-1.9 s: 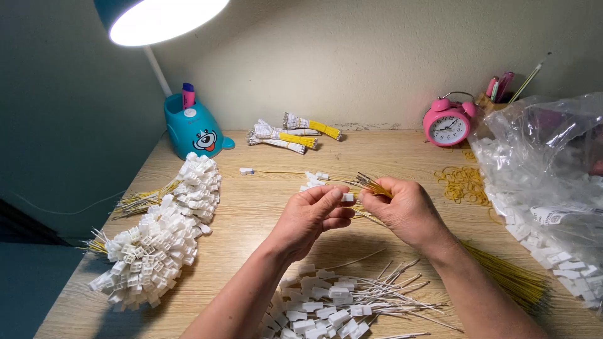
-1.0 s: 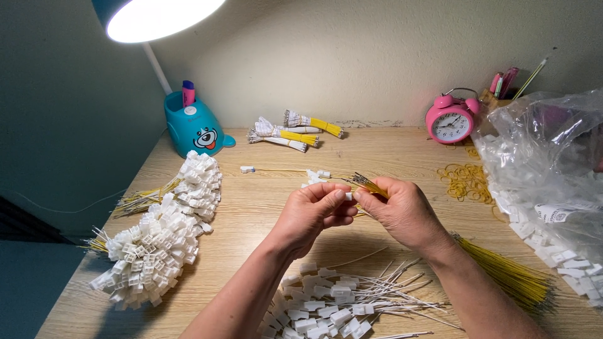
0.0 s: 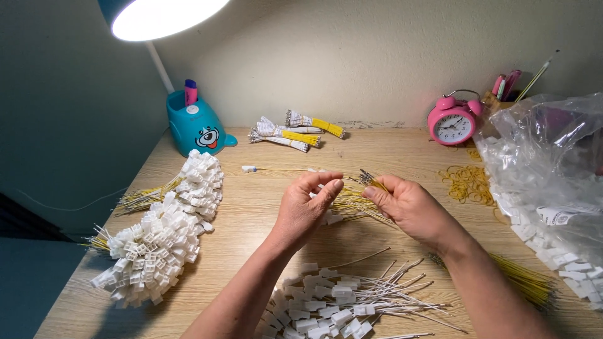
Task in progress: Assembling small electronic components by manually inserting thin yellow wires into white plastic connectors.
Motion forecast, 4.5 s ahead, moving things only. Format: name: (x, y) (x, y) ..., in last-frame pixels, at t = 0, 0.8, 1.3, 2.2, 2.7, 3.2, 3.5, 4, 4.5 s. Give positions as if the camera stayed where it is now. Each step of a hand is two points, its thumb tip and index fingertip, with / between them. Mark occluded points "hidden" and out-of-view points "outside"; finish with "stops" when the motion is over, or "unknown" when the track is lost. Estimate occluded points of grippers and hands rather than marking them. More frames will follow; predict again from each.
white plastic connector with wire: (309, 267) (309, 267) (309, 266) (341, 198) stops
left hand: (341, 183)/(342, 174) (343, 217)/(341, 216) (305, 278)/(304, 257) (339, 198)/(334, 192) stops
right hand: (362, 188)/(365, 205) (364, 194)/(367, 206) (368, 192)/(368, 203) (363, 200)/(365, 207) (367, 200)/(370, 208) stops

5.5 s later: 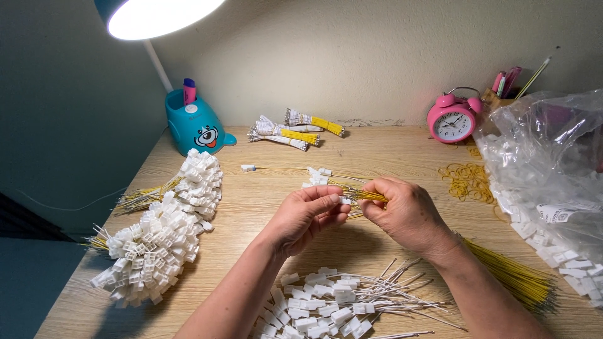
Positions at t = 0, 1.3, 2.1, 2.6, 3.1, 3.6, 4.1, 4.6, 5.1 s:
bunch of thin yellow wires: (367, 195) (451, 134) (403, 159) (400, 164) (397, 167) (387, 182) (410, 166) (383, 188) (380, 189)
white plastic connector with wire: (345, 200) (312, 192) hidden hidden hidden hidden hidden hidden hidden
white plastic connector with wire: hidden hidden hidden hidden (337, 279) (325, 228) (328, 193) (337, 198) (341, 198)
left hand: (339, 197)/(340, 193) (325, 189)/(327, 183) (324, 267)/(333, 272) (323, 292)/(320, 282) (325, 292)/(327, 285) (321, 236)/(325, 228) (331, 198)/(336, 185) (344, 211)/(342, 196) (351, 207)/(348, 193)
right hand: (363, 202)/(362, 198) (433, 140)/(427, 151) (390, 169)/(398, 181) (386, 172)/(394, 189) (383, 174)/(392, 190) (368, 186)/(371, 201) (388, 174)/(384, 193) (372, 201)/(373, 207) (375, 208)/(376, 211)

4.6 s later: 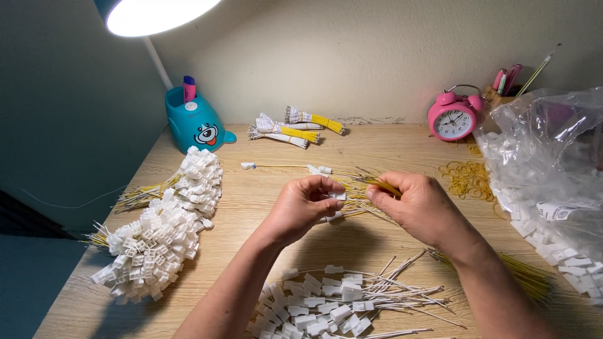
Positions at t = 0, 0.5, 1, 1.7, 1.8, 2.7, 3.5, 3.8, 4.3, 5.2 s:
bunch of thin yellow wires: (383, 186) (380, 186) (378, 185) (378, 183) (377, 183) (379, 183) (375, 187) (376, 185) (374, 188) (370, 184)
white plastic connector with wire: (337, 196) (341, 196) (344, 197) (349, 195) (349, 195) (348, 197) (350, 198) (350, 197) (351, 200) (345, 195)
left hand: (344, 208)/(342, 193) (351, 204)/(347, 190) (354, 204)/(349, 191) (347, 193)/(349, 187) stops
right hand: (372, 198)/(373, 204) (374, 205)/(376, 208) (373, 202)/(377, 206) (374, 198)/(379, 203) (373, 197)/(376, 202) (377, 198)/(381, 201) (371, 200)/(376, 203) (370, 200)/(372, 203) (365, 201)/(370, 205) (359, 194)/(359, 202)

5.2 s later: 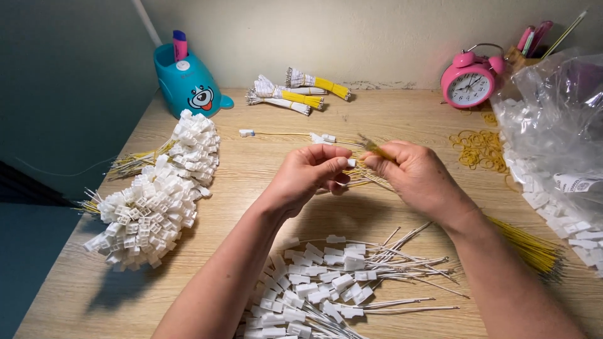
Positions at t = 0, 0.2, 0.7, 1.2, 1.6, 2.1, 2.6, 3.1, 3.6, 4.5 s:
bunch of thin yellow wires: (378, 151) (429, 116) (411, 120) (387, 144) (376, 156) (382, 156) (385, 154) (384, 156) (378, 159) (377, 158)
white plastic connector with wire: (350, 163) (330, 159) hidden hidden hidden hidden hidden hidden hidden hidden
white plastic connector with wire: (335, 239) (335, 239) (335, 239) (340, 238) (342, 166) (347, 167) (348, 163) (353, 166) stops
left hand: (349, 161)/(349, 157) (332, 157)/(336, 151) (339, 221)/(341, 200) (345, 248)/(336, 234) (353, 172)/(353, 158) (354, 170)/(355, 167) (346, 162)/(345, 155) stops
right hand: (365, 161)/(364, 170) (412, 128)/(402, 128) (402, 133)/(394, 147) (380, 156)/(380, 167) (365, 166)/(371, 183) (371, 171)/(369, 176) (381, 167)/(377, 174) (379, 168)/(378, 175) (375, 170)/(374, 173) (372, 168)/(371, 173)

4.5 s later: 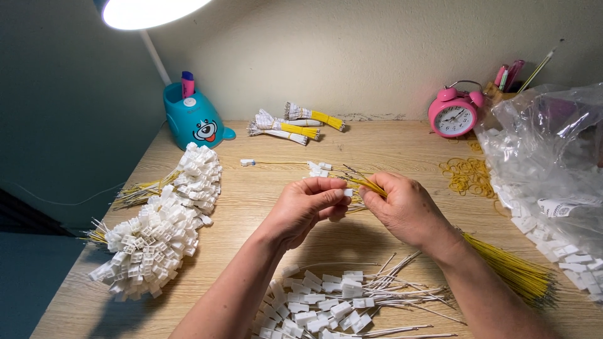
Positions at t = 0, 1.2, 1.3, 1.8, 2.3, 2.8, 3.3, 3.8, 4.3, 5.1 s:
bunch of thin yellow wires: (370, 186) (393, 159) (423, 145) (390, 154) (370, 170) (359, 178) (358, 178) (368, 178) (374, 177) (373, 184)
white plastic connector with wire: (348, 192) (340, 189) (327, 189) hidden hidden hidden hidden hidden hidden hidden
white plastic connector with wire: (291, 270) (291, 270) (291, 270) (291, 270) (296, 269) (337, 181) (344, 184) (345, 188) (344, 187) (348, 193)
left hand: (344, 192)/(344, 186) (344, 190)/(344, 181) (332, 188)/(333, 183) (307, 234)/(312, 221) (293, 266)/(293, 268) (344, 186)/(343, 178) (351, 183)/(348, 183) (352, 188)/(349, 191) (351, 186)/(348, 189) (345, 193)/(346, 182)
right hand: (366, 195)/(366, 200) (381, 163)/(378, 181) (407, 150)/(398, 158) (388, 165)/(385, 174) (370, 180)/(374, 193) (364, 185)/(367, 200) (363, 184)/(361, 194) (362, 186)/(361, 192) (364, 186)/(364, 189) (368, 196)/(373, 203)

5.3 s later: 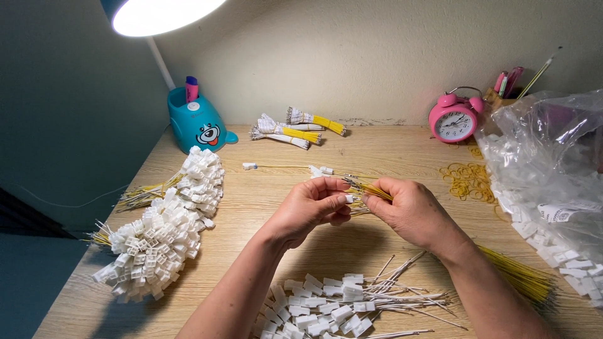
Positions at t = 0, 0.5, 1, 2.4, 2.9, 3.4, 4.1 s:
bunch of thin yellow wires: (371, 189) (370, 190) (362, 190) (402, 150) (395, 155) (386, 169) (365, 187)
white plastic connector with wire: hidden hidden hidden hidden hidden (365, 283) (353, 198)
left hand: (347, 198)/(347, 188) (350, 199)/(349, 189) (349, 199)/(347, 186) (360, 279)/(350, 273) (372, 296)/(366, 284) (358, 283)/(353, 289) (356, 198)/(356, 193)
right hand: (366, 202)/(368, 205) (368, 201)/(368, 208) (364, 202)/(364, 208) (398, 164)/(391, 173) (392, 162)/(391, 179) (379, 182)/(378, 193) (364, 197)/(366, 211)

